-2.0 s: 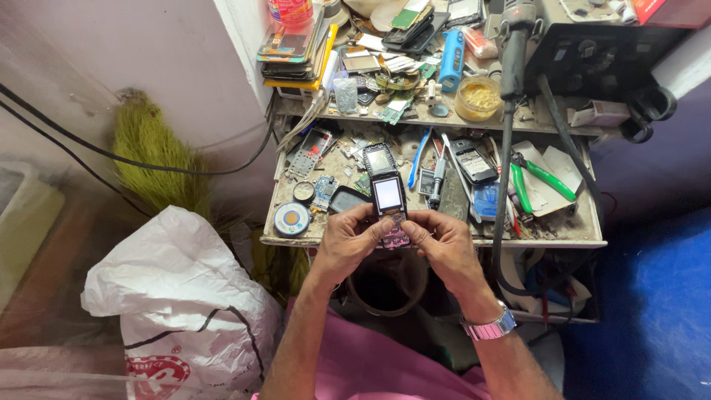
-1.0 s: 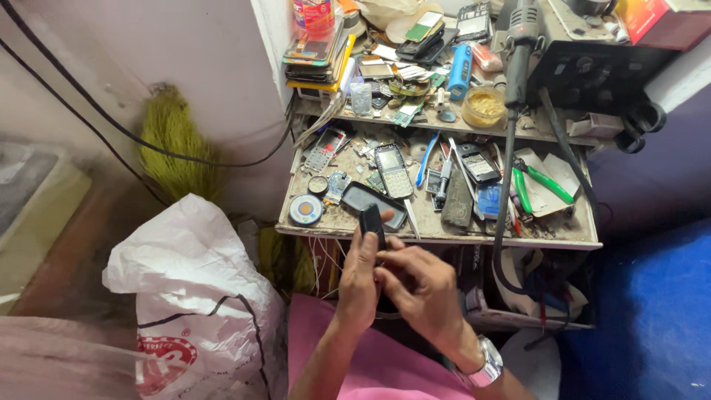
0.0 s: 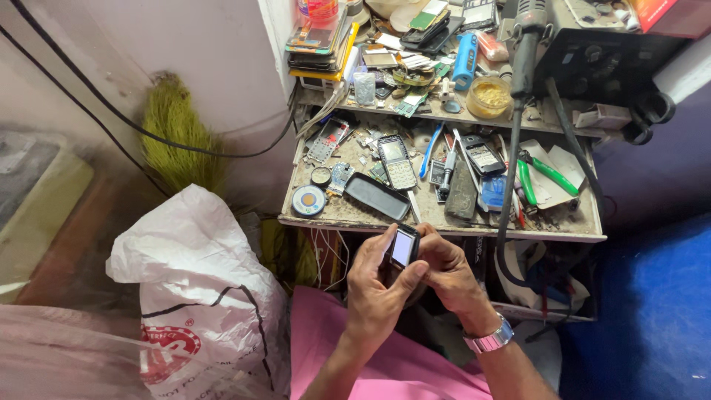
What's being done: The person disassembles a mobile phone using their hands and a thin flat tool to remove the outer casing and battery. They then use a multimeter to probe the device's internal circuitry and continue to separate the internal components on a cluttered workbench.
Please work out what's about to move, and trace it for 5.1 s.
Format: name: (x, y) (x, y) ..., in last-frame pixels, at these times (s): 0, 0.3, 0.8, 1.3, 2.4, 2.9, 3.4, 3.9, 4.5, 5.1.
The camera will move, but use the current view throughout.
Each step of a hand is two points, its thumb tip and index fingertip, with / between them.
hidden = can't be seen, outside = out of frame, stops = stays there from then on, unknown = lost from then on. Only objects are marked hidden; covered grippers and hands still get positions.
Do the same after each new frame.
black keypad mobile phone: (398, 256) (386, 259) (385, 267) (388, 249) (383, 243) (387, 246) (395, 250) (379, 227) (408, 197) (412, 187)
metal tweezers: (414, 207) (414, 207) (414, 207) (415, 204) (442, 208) (443, 207) (435, 213) (460, 219) (437, 205) (441, 191)
left hand: (422, 264)/(395, 226) (375, 244)/(403, 243) (380, 252)/(406, 248) (412, 250)/(378, 217) (366, 226)/(400, 230) (374, 231)/(401, 229) (383, 236)/(410, 239) (399, 228)/(388, 206) (424, 188)/(416, 182) (434, 184)/(410, 172)
right hand: (412, 269)/(413, 258) (406, 270)/(400, 252) (394, 272)/(403, 258) (411, 220)/(428, 193) (422, 232)/(420, 225) (410, 230)/(423, 218) (410, 233)/(405, 238) (436, 224)/(418, 227) (420, 218)/(414, 206) (425, 200)/(428, 197)

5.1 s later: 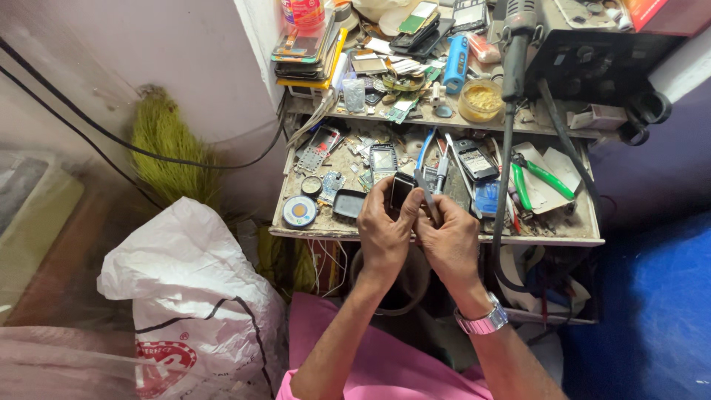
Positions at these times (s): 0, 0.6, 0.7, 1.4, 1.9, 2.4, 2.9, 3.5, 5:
black keypad mobile phone: (401, 197) (383, 217) (376, 216) (375, 230) (375, 236) (373, 239) (371, 248) (372, 252) (377, 262)
metal tweezers: (429, 200) (431, 190) (437, 190) (457, 236) (449, 238) (439, 258) (434, 276) (446, 273) (442, 258)
left hand: (422, 194)/(398, 181) (378, 186)/(373, 176) (368, 185)/(364, 174) (343, 205)/(368, 187) (343, 209)/(372, 193) (343, 216)/(368, 199) (339, 229)/(360, 206) (336, 232)/(360, 208) (346, 231)/(381, 215)
right hand: (415, 209)/(418, 205) (432, 200)/(439, 184) (435, 196)/(438, 189) (462, 220)/(426, 235) (433, 242)/(430, 236) (419, 263)/(419, 259) (416, 283)/(419, 272) (425, 280)/(428, 270) (431, 260)/(427, 257)

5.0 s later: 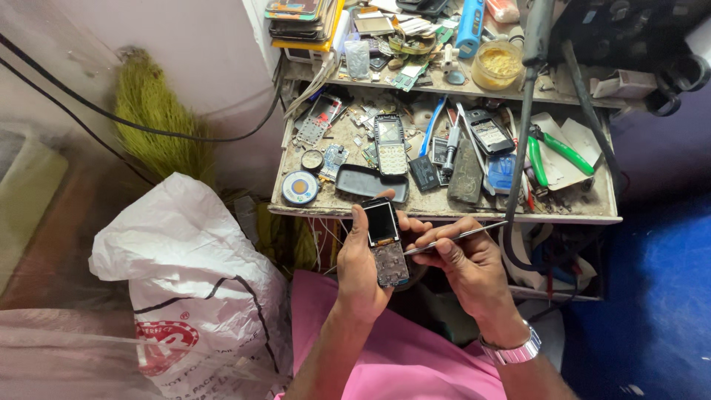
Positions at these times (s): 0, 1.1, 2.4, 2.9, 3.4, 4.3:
black keypad mobile phone: (386, 242) (396, 210) (373, 228) (379, 232) (377, 230) (377, 225)
metal tweezers: (455, 238) (440, 239) (451, 244) (448, 237) (434, 259) (442, 284)
left hand: (352, 209)/(390, 190) (373, 194)/(380, 186) (334, 198)/(379, 176) (340, 199)/(387, 181) (340, 200)/(379, 177) (340, 204)/(357, 179)
right hand: (444, 239)/(439, 237) (428, 243)/(423, 245) (425, 248)/(428, 239) (431, 244)/(427, 239) (408, 264)/(409, 256) (406, 266)/(407, 259)

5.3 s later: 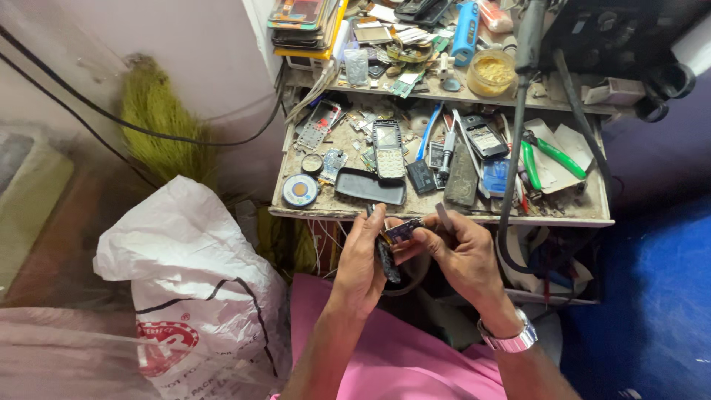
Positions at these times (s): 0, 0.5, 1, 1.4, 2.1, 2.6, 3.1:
black keypad mobile phone: (390, 241) (415, 231) (416, 236) (417, 232) (406, 228) stops
metal tweezers: (446, 220) (457, 205) (461, 204) (465, 199) (477, 233) (474, 233) (472, 199)
left hand: (376, 211)/(386, 214) (378, 217)/(398, 214) (378, 219)/(406, 209) (385, 219)/(405, 204) (383, 228)/(386, 199) (387, 233)/(383, 192) (380, 215)/(394, 194)
right hand: (419, 237)/(418, 229) (427, 218)/(432, 211) (429, 216)/(435, 210) (435, 210)/(435, 203) (435, 222)/(446, 212) (439, 219)/(445, 208) (437, 208)/(442, 198)

